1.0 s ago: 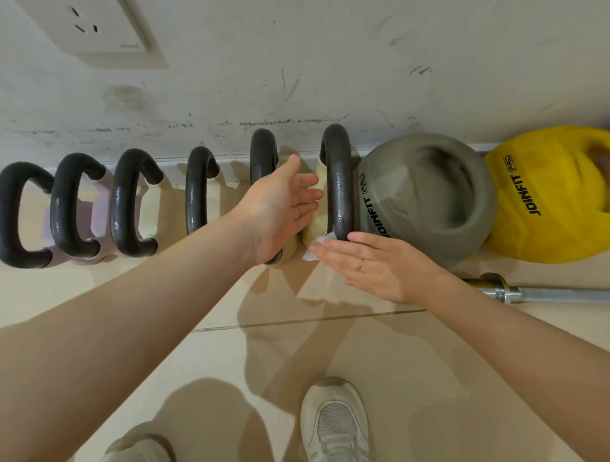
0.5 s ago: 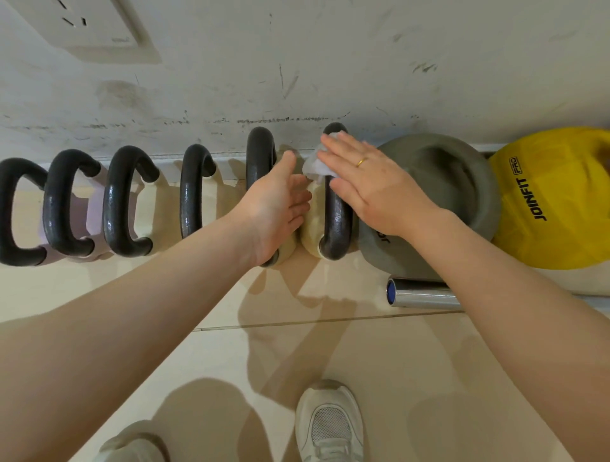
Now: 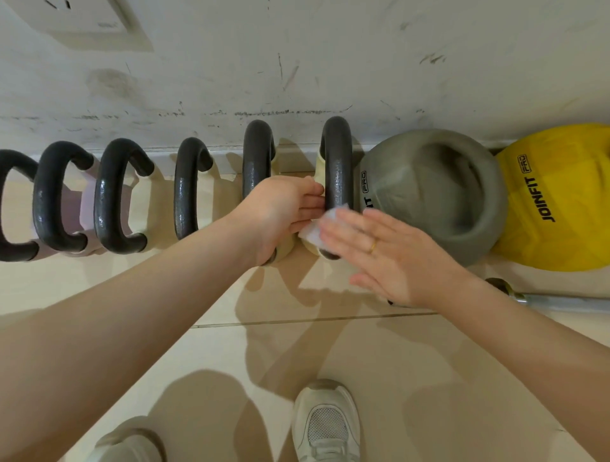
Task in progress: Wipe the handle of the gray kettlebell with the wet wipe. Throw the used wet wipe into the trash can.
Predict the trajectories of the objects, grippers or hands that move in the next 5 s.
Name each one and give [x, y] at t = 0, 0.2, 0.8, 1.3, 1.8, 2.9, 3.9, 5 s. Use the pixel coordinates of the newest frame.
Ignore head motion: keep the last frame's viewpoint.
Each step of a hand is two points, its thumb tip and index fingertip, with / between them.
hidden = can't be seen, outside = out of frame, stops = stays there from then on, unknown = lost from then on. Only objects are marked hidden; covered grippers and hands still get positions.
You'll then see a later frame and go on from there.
white wet wipe: [320, 227] [332, 183] [325, 117] [353, 143] hidden [312, 142] [396, 232] hidden
left hand: [316, 185]/[329, 193] [308, 170]/[330, 193] [325, 159]/[344, 170] [351, 184]/[345, 168] [350, 185]/[340, 170] [332, 204]/[335, 190] [378, 192]/[398, 178] unknown
right hand: [346, 267]/[325, 222] [355, 224]/[343, 173] [326, 120]/[333, 111] [369, 116]/[326, 140] [313, 111]/[308, 134] [358, 117]/[317, 144] [418, 222]/[400, 215] unknown

